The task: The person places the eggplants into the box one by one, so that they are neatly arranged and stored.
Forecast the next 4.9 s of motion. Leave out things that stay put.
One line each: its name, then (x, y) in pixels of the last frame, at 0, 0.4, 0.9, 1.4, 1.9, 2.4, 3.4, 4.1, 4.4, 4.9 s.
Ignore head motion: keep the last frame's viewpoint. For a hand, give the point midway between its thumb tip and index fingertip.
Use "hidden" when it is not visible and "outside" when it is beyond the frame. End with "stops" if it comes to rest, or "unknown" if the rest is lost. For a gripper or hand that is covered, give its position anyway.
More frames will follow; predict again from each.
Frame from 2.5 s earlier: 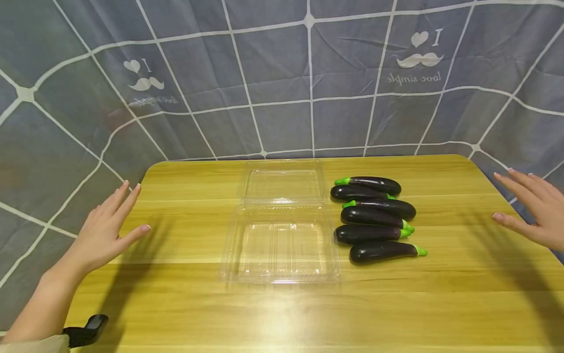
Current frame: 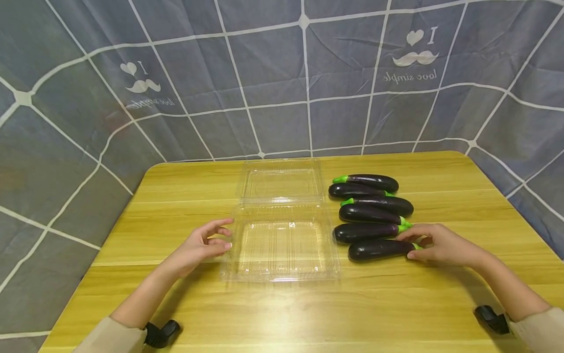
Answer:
dark purple eggplant: (382, 249) (381, 249) (379, 247) (377, 242) (375, 238) (368, 232) (330, 222) (303, 218) (294, 216) (283, 216)
dark purple eggplant: (368, 231) (368, 231) (368, 231) (351, 233) (362, 246) stops
right hand: (399, 250) (398, 251) (397, 249) (397, 243) (395, 239) (389, 233) (350, 222) (322, 217) (313, 215) (299, 216)

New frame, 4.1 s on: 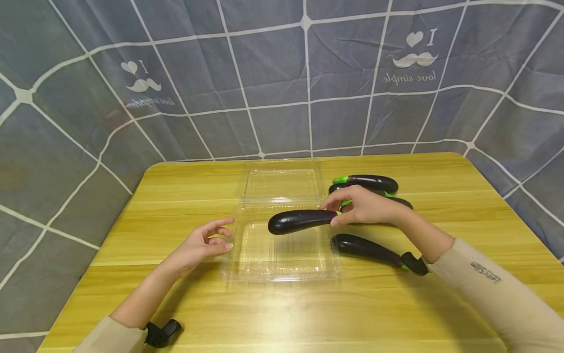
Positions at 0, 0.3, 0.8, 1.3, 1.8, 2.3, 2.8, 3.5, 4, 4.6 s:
dark purple eggplant: (304, 219) (295, 217) (284, 217) (277, 220) (273, 224) (273, 228) stops
right hand: (323, 218) (314, 216) (300, 216) (292, 219) (286, 224) (285, 227) (286, 227) (293, 218) (315, 214) (349, 214)

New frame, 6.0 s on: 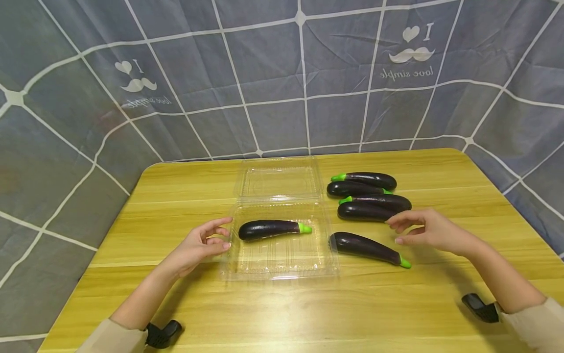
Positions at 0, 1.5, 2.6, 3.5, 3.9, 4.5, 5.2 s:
dark purple eggplant: (366, 247) (365, 250) (365, 249) (369, 243) (371, 240) (368, 237) (356, 236)
right hand: (390, 234) (381, 252) (384, 251) (391, 245) (393, 241) (391, 237) (377, 234)

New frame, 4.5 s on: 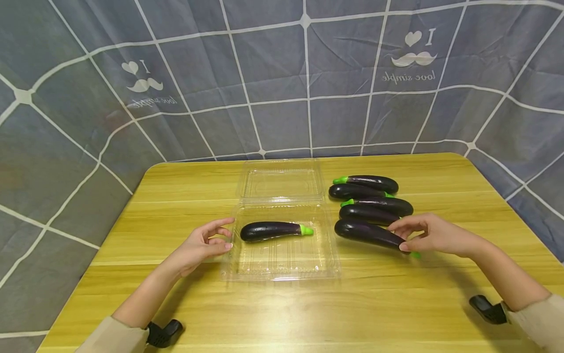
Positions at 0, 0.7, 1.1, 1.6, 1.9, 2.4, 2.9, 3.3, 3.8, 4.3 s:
dark purple eggplant: (371, 233) (359, 230) (350, 229) (337, 227) (330, 224) (315, 225) (297, 227) (290, 230) (280, 237) (278, 242)
right hand: (393, 239) (379, 236) (371, 234) (358, 230) (350, 229) (334, 227) (315, 227) (307, 229) (297, 234) (293, 241)

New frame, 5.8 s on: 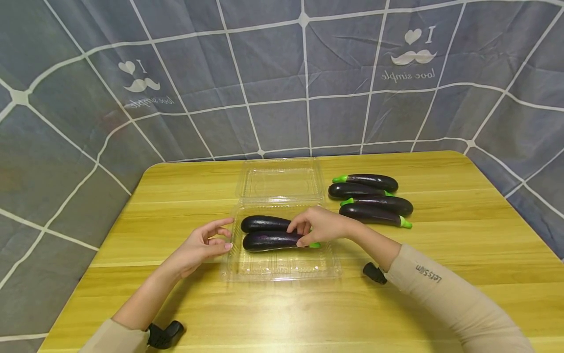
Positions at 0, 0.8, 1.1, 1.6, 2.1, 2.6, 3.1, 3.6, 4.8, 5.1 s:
right hand: (290, 241) (289, 240) (292, 234) (307, 221) (328, 216) (351, 217) (369, 219) (387, 221) (402, 217) (400, 219)

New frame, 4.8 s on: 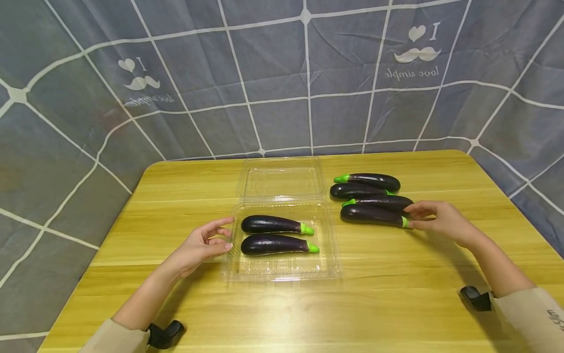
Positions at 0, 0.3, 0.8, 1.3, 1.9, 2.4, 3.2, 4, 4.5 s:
dark purple eggplant: (374, 214) (373, 216) (372, 216) (370, 217) (366, 215) (363, 214) (363, 218) (369, 218) (369, 216)
right hand: (404, 218) (402, 220) (398, 222) (393, 224) (389, 224) (385, 225) (386, 227) (393, 226) (396, 224)

